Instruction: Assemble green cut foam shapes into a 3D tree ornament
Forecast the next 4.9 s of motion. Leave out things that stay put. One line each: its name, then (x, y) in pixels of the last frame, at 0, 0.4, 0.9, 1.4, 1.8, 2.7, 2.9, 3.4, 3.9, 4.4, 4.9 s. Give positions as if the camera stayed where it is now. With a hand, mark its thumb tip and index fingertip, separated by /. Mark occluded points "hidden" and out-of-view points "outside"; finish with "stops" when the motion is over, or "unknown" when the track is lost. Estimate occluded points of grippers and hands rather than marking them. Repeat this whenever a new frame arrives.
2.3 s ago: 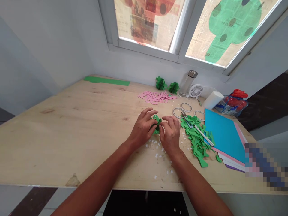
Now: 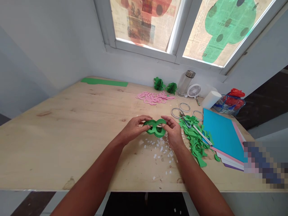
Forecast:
green layered gourd-shaped foam cutout: (155, 127) (156, 128) (156, 128) (158, 119) (160, 120) (159, 120) stops
right hand: (161, 125)/(162, 117) (161, 124)/(162, 120) (161, 124)/(162, 120) (158, 126)/(156, 126) (157, 125)/(156, 128) (157, 125)/(155, 128) (156, 125)/(156, 129) (156, 126)/(156, 128) (157, 125)/(155, 126) (157, 125)/(155, 128) (157, 126)/(156, 129)

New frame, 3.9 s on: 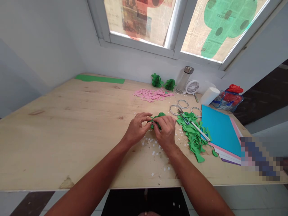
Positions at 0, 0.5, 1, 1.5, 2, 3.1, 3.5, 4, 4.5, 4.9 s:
left hand: (151, 123)/(155, 123) (151, 123)/(154, 123) (151, 122)/(154, 122) (147, 117)/(149, 118) (146, 116)/(148, 115) (144, 116)/(147, 114) (145, 116)/(147, 116) stops
right hand: (155, 122)/(153, 123) (154, 122)/(153, 125) (155, 123)/(154, 126) (169, 116)/(170, 118) (163, 119)/(162, 112) (163, 119)/(161, 111) (162, 121)/(161, 111) (163, 120)/(161, 112) (160, 122)/(159, 114) (159, 120)/(157, 115)

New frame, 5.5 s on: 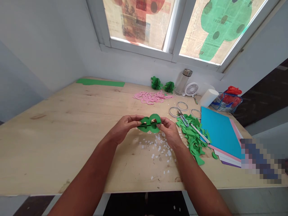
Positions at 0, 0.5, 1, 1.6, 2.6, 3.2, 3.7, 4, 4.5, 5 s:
green layered gourd-shaped foam cutout: (150, 124) (149, 126) (151, 132) (151, 132) (154, 128) (156, 127) (155, 127) (153, 127) (155, 125) (155, 125)
left hand: (143, 123)/(147, 120) (145, 124)/(148, 121) (147, 125)/(150, 122) (153, 127)/(152, 128) (150, 127)/(148, 128) (150, 129)/(147, 129) (151, 127)/(148, 126) (150, 126)/(147, 124) (150, 125)/(151, 120) (148, 121)/(151, 119)

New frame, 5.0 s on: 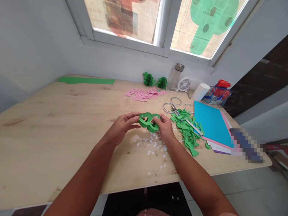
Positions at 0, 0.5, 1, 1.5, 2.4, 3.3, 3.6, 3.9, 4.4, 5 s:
left hand: (141, 118)/(145, 116) (142, 119)/(142, 119) (146, 123)/(147, 122) (146, 123)/(148, 124) (145, 123)/(147, 122) (146, 123)/(148, 123) (146, 123)/(147, 123) (145, 123)/(147, 122) (146, 122)/(148, 122) (144, 121)/(146, 120)
right hand: (154, 117)/(154, 119) (154, 119)/(152, 119) (148, 122)/(148, 125) (149, 122)/(149, 126) (150, 123)/(148, 126) (151, 123)/(149, 126) (151, 122)/(149, 126) (150, 123)/(149, 124) stops

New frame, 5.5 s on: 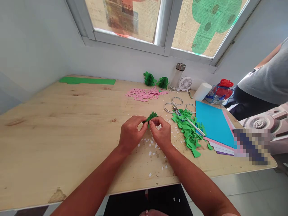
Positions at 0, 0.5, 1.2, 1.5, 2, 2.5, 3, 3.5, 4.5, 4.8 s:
green layered gourd-shaped foam cutout: (151, 118) (151, 118) (151, 117) (151, 117) (152, 119) (150, 120) (151, 120) (150, 121) (145, 119) (148, 121)
left hand: (146, 123)/(148, 122) (147, 123)/(150, 122) (147, 122)/(148, 121) (147, 123)/(149, 122) (147, 123)/(149, 122) (144, 120)/(145, 120) (145, 120)/(146, 121) (146, 121)/(146, 121) (136, 116)/(134, 116) (140, 117)/(140, 117)
right hand: (151, 122)/(150, 124) (152, 123)/(151, 125) (151, 122)/(150, 123) (151, 123)/(151, 124) (152, 124)/(152, 125) (156, 121)/(154, 123) (158, 119)/(156, 119) (151, 123)/(149, 121) (162, 114)/(162, 110) (153, 119)/(156, 109)

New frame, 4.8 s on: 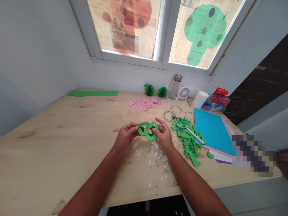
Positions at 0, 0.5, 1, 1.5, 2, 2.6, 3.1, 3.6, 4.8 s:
green layered gourd-shaped foam cutout: (148, 130) (145, 138) (145, 138) (144, 136) (145, 135) (145, 135) (146, 134) (145, 133) (142, 133)
left hand: (140, 127)/(140, 127) (145, 133)/(147, 130) (147, 132)/(146, 134) (145, 132)/(146, 132) (145, 133)/(147, 134) (146, 133)/(147, 132) (147, 133)/(148, 132) (145, 128)/(144, 129) (143, 127)/(142, 128)
right hand: (152, 128)/(155, 119) (148, 134)/(148, 124) (147, 133)/(146, 127) (149, 132)/(148, 133) (150, 131)/(149, 134) (151, 131)/(149, 133) (151, 131)/(150, 134) (158, 129)/(156, 127) (152, 134)/(149, 122)

